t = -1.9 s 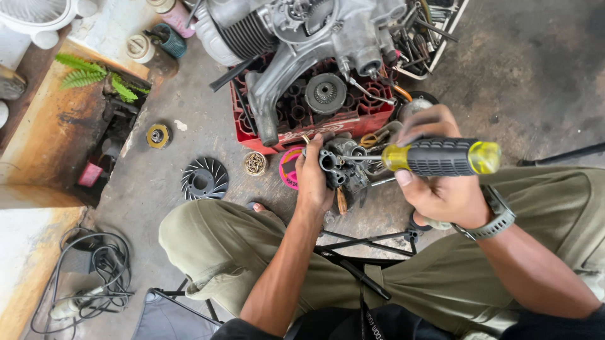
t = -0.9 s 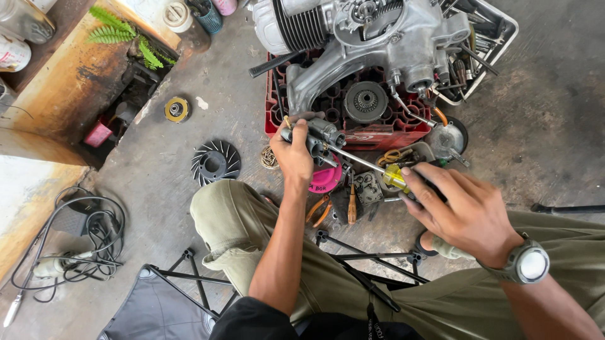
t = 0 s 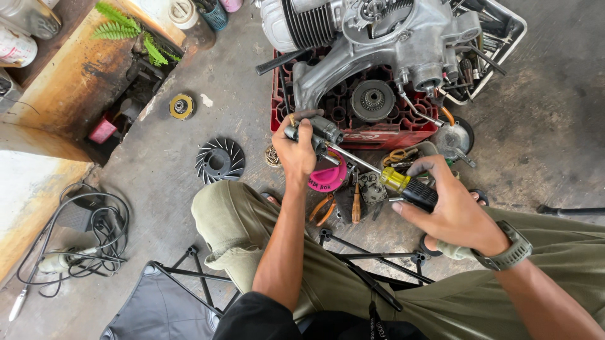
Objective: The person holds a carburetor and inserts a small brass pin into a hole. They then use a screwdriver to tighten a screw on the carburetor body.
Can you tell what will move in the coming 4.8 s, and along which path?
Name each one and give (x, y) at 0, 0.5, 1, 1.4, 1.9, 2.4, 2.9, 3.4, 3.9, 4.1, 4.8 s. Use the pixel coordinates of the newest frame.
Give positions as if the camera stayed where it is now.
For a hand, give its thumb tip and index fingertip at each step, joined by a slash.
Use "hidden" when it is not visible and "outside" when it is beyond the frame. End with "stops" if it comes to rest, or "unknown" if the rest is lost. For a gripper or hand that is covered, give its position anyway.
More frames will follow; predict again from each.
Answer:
right hand: (397, 208)/(410, 173) (403, 196)/(402, 173) (400, 201)/(407, 173) (399, 191)/(401, 171) (406, 186)/(406, 167) (408, 186)/(409, 167) (407, 190)/(409, 167) (396, 207)/(406, 168) (398, 196)/(403, 173) (401, 192)/(405, 170) (402, 193)/(403, 162)

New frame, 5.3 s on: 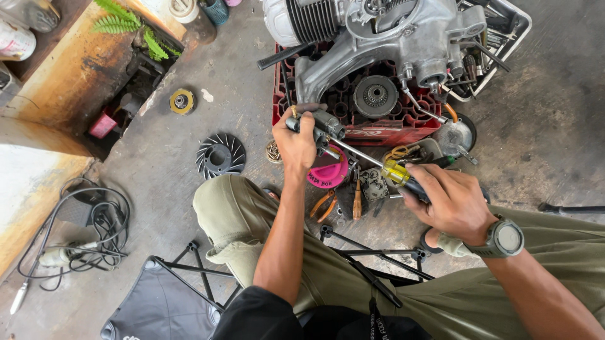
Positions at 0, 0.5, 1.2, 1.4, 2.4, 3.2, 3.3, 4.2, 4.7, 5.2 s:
right hand: (403, 191)/(407, 168) (422, 166)/(410, 168) (399, 186)/(405, 162) (402, 188)/(407, 164) (421, 175)/(411, 187) (406, 181)/(408, 157) (407, 181)/(408, 157) (410, 181)/(414, 158) (410, 181)/(415, 158) (404, 186)/(407, 164)

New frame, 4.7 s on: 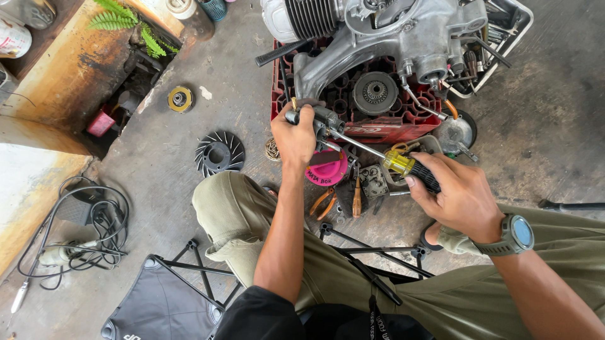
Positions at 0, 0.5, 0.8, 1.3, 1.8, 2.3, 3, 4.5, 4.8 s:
right hand: (410, 178)/(415, 155) (404, 183)/(407, 161) (402, 189)/(404, 164) (417, 172)/(406, 172) (407, 185)/(405, 158) (409, 184)/(409, 161) (406, 192)/(402, 167) stops

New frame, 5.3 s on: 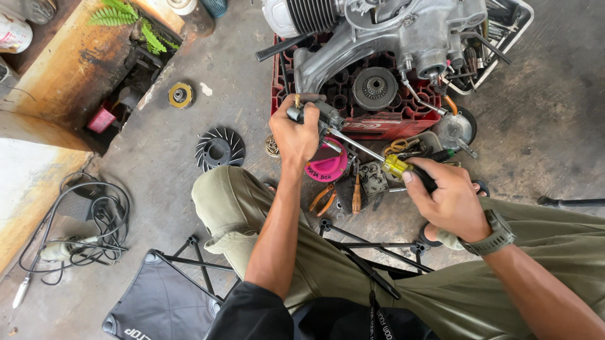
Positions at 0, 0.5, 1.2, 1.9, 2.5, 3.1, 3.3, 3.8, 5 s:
small brass pin: (298, 100) (296, 99) (285, 101) (285, 100) (285, 100) (286, 101) stops
left hand: (316, 105)/(323, 100) (313, 103)/(321, 97) (303, 101)/(313, 93) (303, 102)/(314, 93) (304, 102)/(313, 95) (305, 101)/(314, 94) (305, 101)/(315, 94) (304, 102)/(314, 93) (308, 106)/(318, 97)
right hand: (409, 176)/(406, 164) (411, 167)/(399, 179) (395, 182)/(402, 157) (400, 180)/(405, 157) (404, 179)/(410, 157) (404, 178)/(409, 157) (403, 179)/(407, 157) (401, 179)/(408, 158) (404, 183)/(406, 164)

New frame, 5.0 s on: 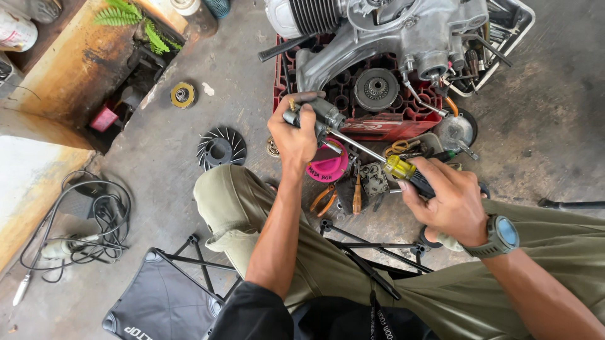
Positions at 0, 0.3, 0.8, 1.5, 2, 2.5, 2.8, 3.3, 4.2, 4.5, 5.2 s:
right hand: (405, 183)/(408, 164) (412, 179)/(407, 170) (409, 174)/(402, 169) (405, 181)/(404, 159) (404, 176)/(404, 161) (417, 166)/(407, 178) (401, 185)/(405, 155) (399, 183)/(400, 162) (400, 183)/(405, 163) (404, 182)/(405, 164) (399, 183)/(403, 150)

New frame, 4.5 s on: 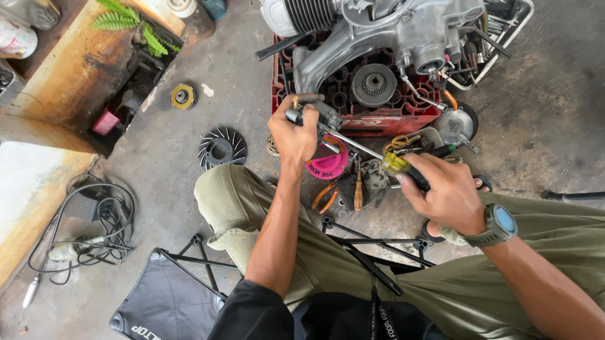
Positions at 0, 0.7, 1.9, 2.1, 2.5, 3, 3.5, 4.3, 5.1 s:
grey metal carburetor: (323, 116) (324, 114) (326, 117) (328, 117) (331, 117) (326, 119) (328, 121) (330, 146) (340, 162)
yellow and black screwdriver: (394, 163) (392, 163) (397, 164) (398, 163) (400, 158) (395, 162) (396, 164) (396, 142) (362, 151)
small brass pin: (296, 102) (296, 99) (300, 103) (302, 102) (303, 102) (300, 104) (303, 105) (299, 127) (321, 144)
left hand: (315, 108)/(323, 101) (312, 104)/(321, 96) (317, 106)/(325, 100) (320, 106)/(326, 100) (319, 105)/(325, 100) (316, 109)/(323, 104) (319, 110)/(325, 104) (313, 121)/(322, 126) (334, 139)/(333, 152)
right hand: (403, 178)/(403, 160) (397, 179)/(401, 146) (406, 172)/(396, 158) (406, 169)/(397, 157) (403, 173)/(405, 153) (401, 175)/(398, 155) (403, 172)/(400, 157) (389, 162)/(394, 139) (357, 158)/(360, 152)

